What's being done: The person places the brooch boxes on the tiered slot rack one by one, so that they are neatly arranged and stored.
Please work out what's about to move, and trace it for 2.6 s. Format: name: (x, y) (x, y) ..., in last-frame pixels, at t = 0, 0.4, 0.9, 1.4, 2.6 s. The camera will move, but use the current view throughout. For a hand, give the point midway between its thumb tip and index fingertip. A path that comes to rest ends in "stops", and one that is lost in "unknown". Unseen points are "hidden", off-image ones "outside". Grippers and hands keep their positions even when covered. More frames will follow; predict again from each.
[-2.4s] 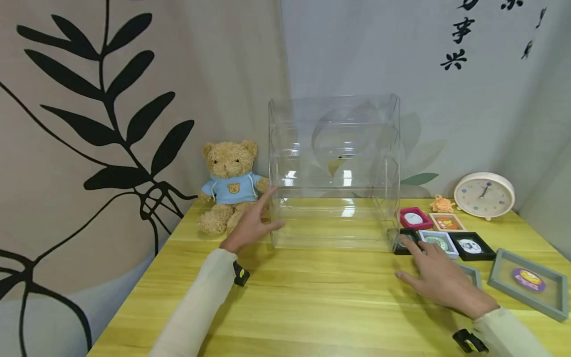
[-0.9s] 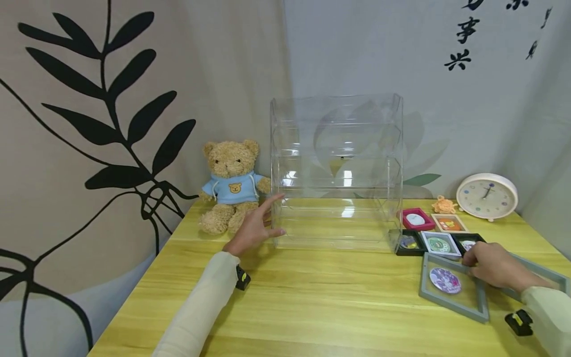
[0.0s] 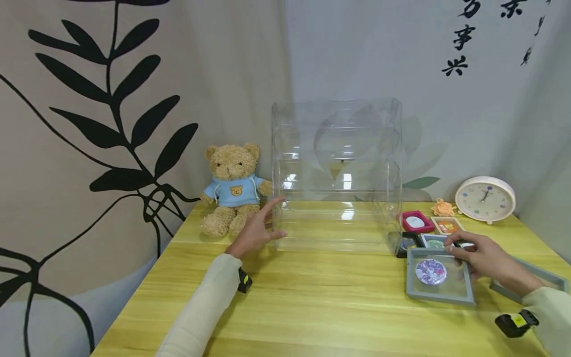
large gray brooch box with purple-white badge: (438, 275) (426, 265) (431, 288) (417, 255) (360, 95)
right hand: (438, 248) (441, 246) (430, 255) (418, 228) (363, 80)

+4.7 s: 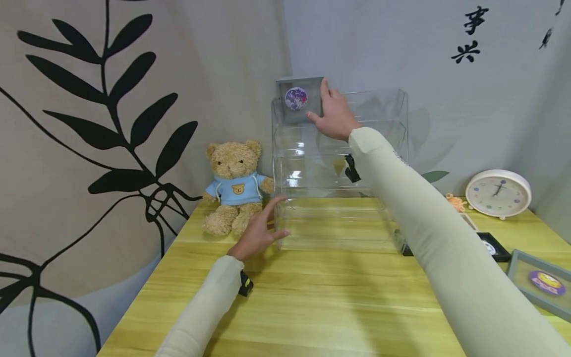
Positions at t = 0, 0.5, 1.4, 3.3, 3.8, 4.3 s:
right hand: (310, 95) (326, 112) (435, 207) unknown

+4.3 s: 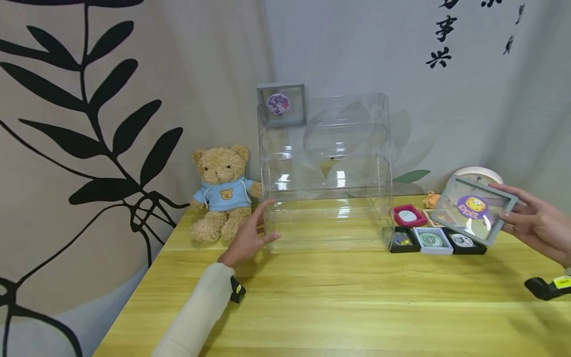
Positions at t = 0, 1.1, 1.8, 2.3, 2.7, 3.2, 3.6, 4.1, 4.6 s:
large gray brooch box with yellow-purple badge: hidden (392, 154) (351, 97) (347, 93) (344, 95) (339, 98) (344, 97) stops

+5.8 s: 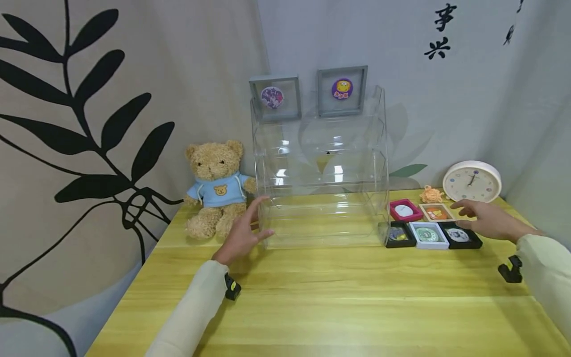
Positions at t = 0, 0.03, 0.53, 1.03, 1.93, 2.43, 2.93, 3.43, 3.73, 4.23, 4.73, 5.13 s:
small black brooch box with white badge: (459, 235) (459, 235) (459, 235) (459, 237) (470, 215) (438, 197) (403, 179) (370, 156) (355, 130) (335, 119) (325, 110) (314, 126)
right hand: (448, 215) (450, 218) (456, 235) (462, 239) (471, 209) (443, 193) (407, 175) (375, 154) (358, 131) (338, 118) (328, 110) (316, 122)

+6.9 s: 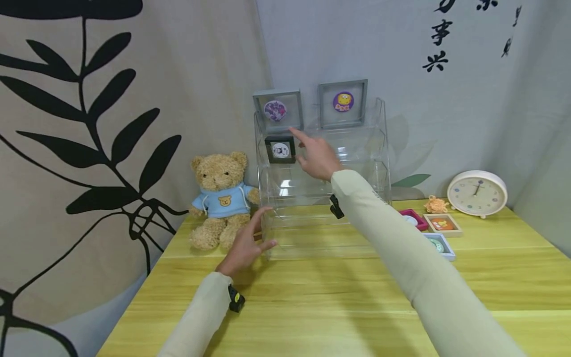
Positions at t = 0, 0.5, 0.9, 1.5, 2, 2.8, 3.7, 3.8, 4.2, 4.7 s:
small white brooch box with green badge: (439, 246) (439, 246) (439, 246) (434, 247) (433, 246) (443, 244) (423, 223) (421, 222) (414, 210) (396, 178)
right hand: (288, 143) (335, 164) (392, 208) (430, 245) (428, 247) (436, 243) (427, 216) (424, 216) (417, 207) (401, 175)

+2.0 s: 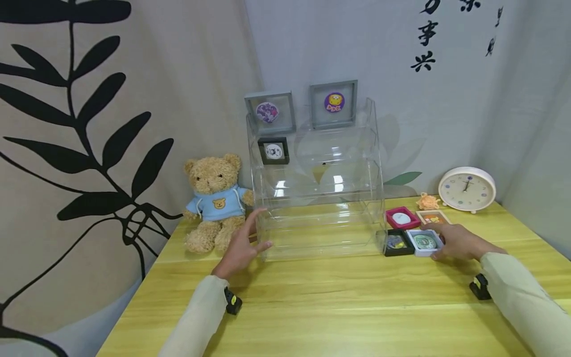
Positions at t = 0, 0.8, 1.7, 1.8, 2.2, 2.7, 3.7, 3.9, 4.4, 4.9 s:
small white brooch box with green badge: (425, 242) (434, 239) (414, 219) (412, 218) (405, 207) (388, 176) (328, 133) (325, 135) (321, 143) (312, 146)
right hand: (420, 243) (428, 239) (418, 213) (415, 213) (409, 204) (392, 173) (331, 131) (328, 132) (324, 138) (315, 141)

